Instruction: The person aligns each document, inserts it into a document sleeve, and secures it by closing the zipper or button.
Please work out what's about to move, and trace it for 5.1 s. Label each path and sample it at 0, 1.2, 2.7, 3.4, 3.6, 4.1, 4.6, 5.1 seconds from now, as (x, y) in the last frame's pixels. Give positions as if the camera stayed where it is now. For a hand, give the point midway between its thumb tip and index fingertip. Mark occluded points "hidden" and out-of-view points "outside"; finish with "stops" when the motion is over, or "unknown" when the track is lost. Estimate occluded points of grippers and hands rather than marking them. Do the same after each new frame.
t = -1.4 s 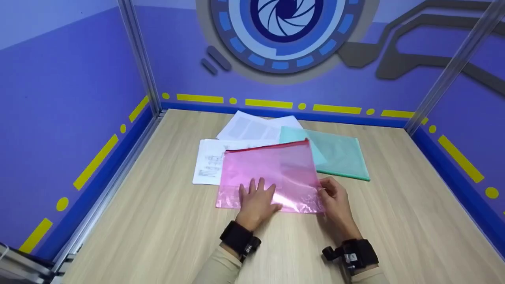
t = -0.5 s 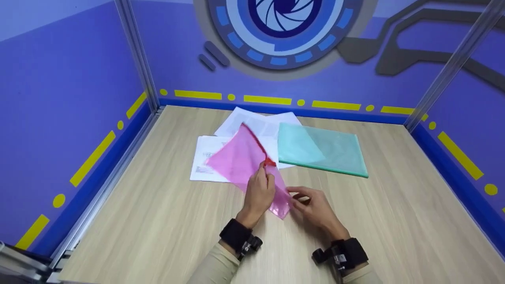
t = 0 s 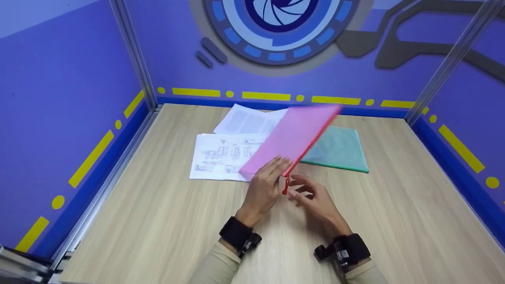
pink document sleeve with red zipper: (289, 141) (286, 156) stops
left hand: (288, 171) (296, 187) stops
right hand: (292, 187) (297, 193) (300, 191) (301, 191) (301, 190) (306, 189) (304, 189) (299, 192)

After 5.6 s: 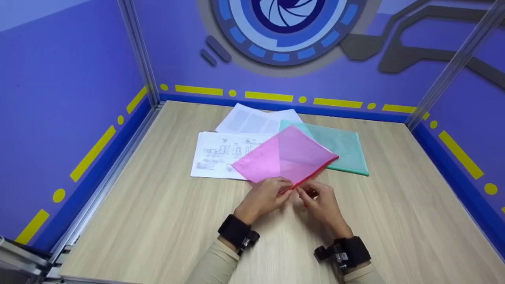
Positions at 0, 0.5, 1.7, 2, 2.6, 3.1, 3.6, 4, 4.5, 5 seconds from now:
pink document sleeve with red zipper: (285, 159) (286, 159) (287, 159) (288, 161) (290, 161) (293, 159) (294, 159) (296, 159) (299, 159) (300, 160)
left hand: (295, 191) (295, 191) (292, 193) (290, 193) (290, 191) (288, 187) (287, 187) (288, 185) (285, 181) (282, 180)
right hand: (300, 193) (303, 191) (305, 193) (308, 192) (309, 190) (310, 189) (311, 188) stops

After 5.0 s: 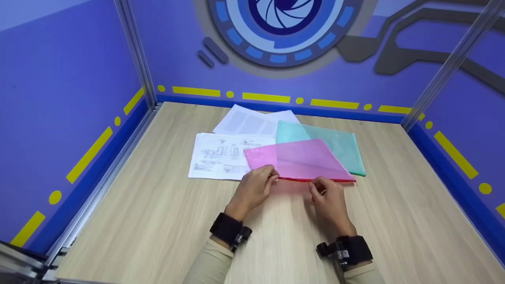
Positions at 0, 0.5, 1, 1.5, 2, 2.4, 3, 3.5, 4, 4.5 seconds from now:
left hand: (279, 180) (275, 176) (274, 174) (272, 173) (271, 173) stops

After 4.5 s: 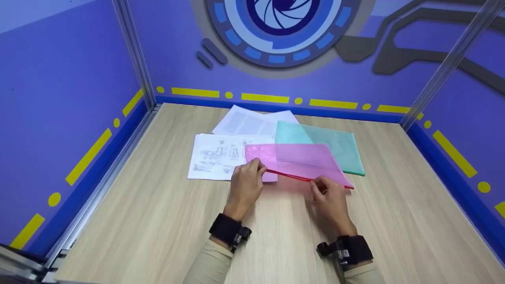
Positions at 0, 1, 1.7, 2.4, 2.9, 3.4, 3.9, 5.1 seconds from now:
left hand: (267, 171) (266, 171) (265, 170) (263, 168) (261, 168) (260, 167) (256, 166) (273, 173)

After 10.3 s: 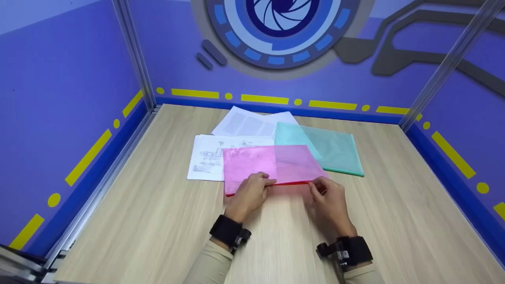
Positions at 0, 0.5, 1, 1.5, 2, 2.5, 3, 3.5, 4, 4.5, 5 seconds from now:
right hand: (312, 188) (312, 187) (312, 187) (313, 187) (314, 186) (316, 185) (317, 186) (317, 185) (319, 184) stops

